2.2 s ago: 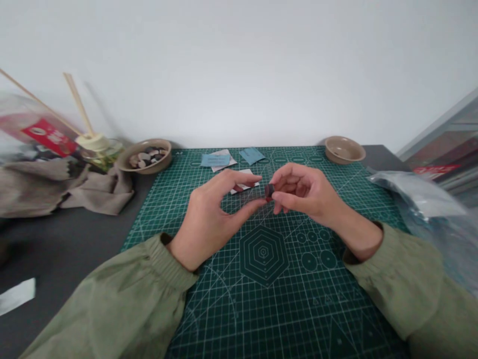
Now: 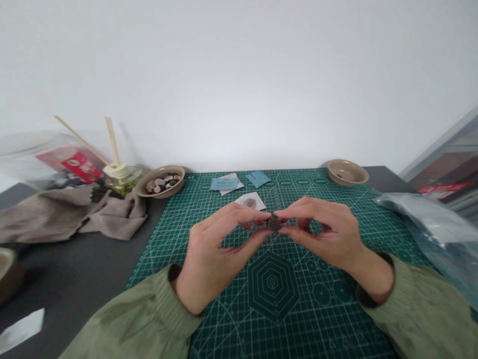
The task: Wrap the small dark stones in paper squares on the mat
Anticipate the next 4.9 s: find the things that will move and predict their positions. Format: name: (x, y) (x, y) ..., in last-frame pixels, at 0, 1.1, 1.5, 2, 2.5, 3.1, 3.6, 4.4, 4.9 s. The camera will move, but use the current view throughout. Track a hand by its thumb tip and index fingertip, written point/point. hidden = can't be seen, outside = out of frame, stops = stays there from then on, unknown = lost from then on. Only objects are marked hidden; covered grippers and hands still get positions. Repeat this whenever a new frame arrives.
small dark stone: (274, 224) (274, 223) (274, 222) (274, 222) (276, 213) (283, 208) (285, 204) stops
white and blue paper square with dark brown smudge: (251, 202) (251, 202) (251, 202) (251, 202) (250, 204) (260, 210) (234, 182) (261, 226) (226, 180)
left hand: (269, 231)/(271, 220) (270, 230)/(272, 220) (268, 230)/(269, 218) (271, 234)/(272, 217) (250, 218)/(250, 193) (247, 223)/(256, 202) (230, 197)/(227, 188) (240, 226)/(245, 225) (213, 171)/(212, 170)
right hand: (282, 232)/(278, 219) (279, 235)/(274, 219) (281, 230)/(275, 218) (279, 230)/(275, 218) (282, 219)/(278, 212) (288, 218)/(281, 209) (288, 212)/(281, 203) (287, 208)/(282, 200) (286, 208)/(284, 201)

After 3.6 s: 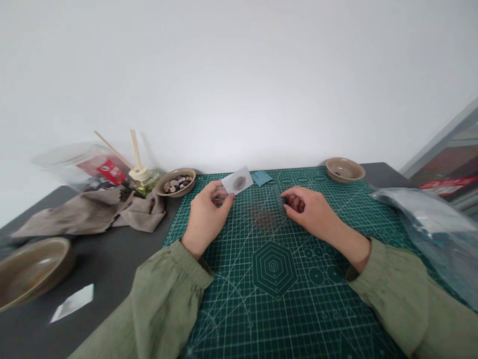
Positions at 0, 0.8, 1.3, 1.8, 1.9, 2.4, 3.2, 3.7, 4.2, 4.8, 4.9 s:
small dark stone: (285, 200) (286, 198) (286, 198) (285, 199) (285, 200) (285, 198) (285, 193) (279, 206) (272, 222) stops
white and blue paper square with dark brown smudge: (238, 182) (263, 219) (232, 180) (229, 179) stops
white and blue paper square with faint smudge: (261, 177) (261, 177) (261, 177) (261, 177) (261, 177) (262, 177) (269, 220) (271, 232) (268, 229) stops
left hand: (235, 195)/(233, 187) (244, 219)/(249, 218) (220, 173)/(219, 171) (219, 174)/(216, 172) (218, 175)/(215, 172) (260, 188)/(258, 172) (262, 215)/(253, 207) (275, 249)/(281, 221) (268, 239)/(270, 216) stops
right hand: (287, 207)/(281, 200) (287, 204)/(282, 197) (285, 204)/(284, 197) (285, 205)/(283, 199) (285, 205)/(283, 199) (285, 204)/(283, 197) (287, 200)/(281, 193) (282, 214)/(276, 202) (275, 227)/(270, 222) stops

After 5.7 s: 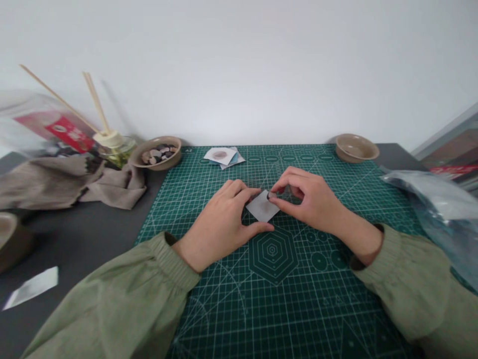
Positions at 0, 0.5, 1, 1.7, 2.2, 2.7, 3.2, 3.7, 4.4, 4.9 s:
small dark stone: (270, 195) (273, 193) (277, 187) (278, 187) (278, 187) (274, 199) (272, 203) (271, 204) (279, 183) (274, 195)
white and blue paper square with faint smudge: (263, 206) (266, 206) (263, 212) (259, 214) (260, 230) (269, 210) (269, 208) (268, 208) (266, 211) (270, 207)
left hand: (273, 228)/(265, 194) (269, 224)/(269, 196) (270, 230)/(273, 201) (264, 229)/(272, 192) (257, 247)/(279, 216) (267, 223)/(271, 206) (267, 219)/(274, 207) (268, 218)/(272, 204) (269, 224)/(273, 206) (266, 219)/(271, 202)
right hand: (273, 201)/(273, 194) (275, 198)/(276, 191) (278, 192)/(280, 187) (279, 192)/(281, 187) (279, 192)/(282, 187) (276, 204)/(276, 197) (275, 208)/(274, 202) (273, 208)/(274, 201) (280, 187)/(282, 183) (276, 200)/(278, 194)

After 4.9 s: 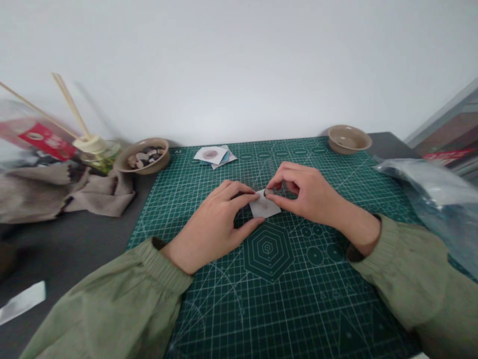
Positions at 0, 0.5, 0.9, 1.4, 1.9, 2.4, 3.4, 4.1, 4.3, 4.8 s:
right hand: (269, 197)/(271, 191) (270, 198)/(271, 192) (272, 201)/(271, 195) (270, 200)/(269, 196) (268, 206)/(268, 200) (269, 200)/(269, 197) (269, 200)/(270, 197) (273, 201)/(275, 197) (270, 200)/(272, 196) (269, 204)/(270, 202)

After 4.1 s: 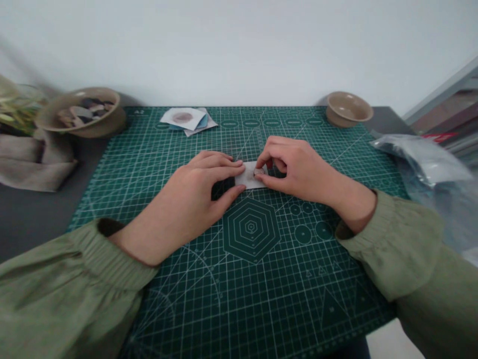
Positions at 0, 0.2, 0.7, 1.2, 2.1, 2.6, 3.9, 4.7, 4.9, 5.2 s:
right hand: (259, 176)/(261, 172) (256, 175)/(258, 171) (254, 179)/(255, 177) (256, 174)/(257, 170) (256, 177)/(258, 173) (250, 180)/(251, 174) (257, 179)/(258, 175) (255, 182)/(255, 177) (258, 176)/(260, 171) (250, 174)/(251, 170)

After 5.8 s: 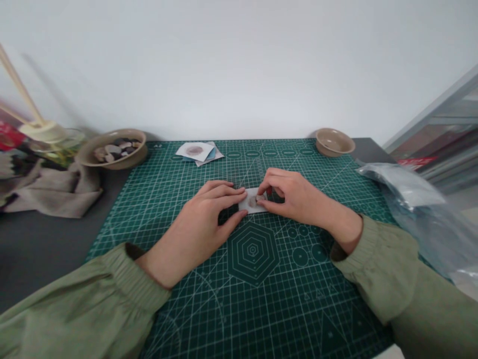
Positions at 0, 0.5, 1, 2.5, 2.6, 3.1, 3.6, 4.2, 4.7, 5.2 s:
small dark stone: (258, 198) (247, 189) (244, 194) (246, 195) (246, 195) (253, 192) (254, 201) stops
left hand: (246, 212)/(252, 197) (247, 207)/(248, 181) (242, 204)/(244, 192) (239, 203)/(240, 193) (238, 202)/(239, 193) (244, 209)/(242, 184) (244, 215)/(250, 196) stops
right hand: (259, 203)/(260, 197) (248, 199)/(250, 188) (251, 210)/(249, 182) (254, 207)/(250, 187) (254, 207)/(249, 189) (257, 206)/(255, 191) (257, 206)/(254, 199) (254, 204)/(255, 199) stops

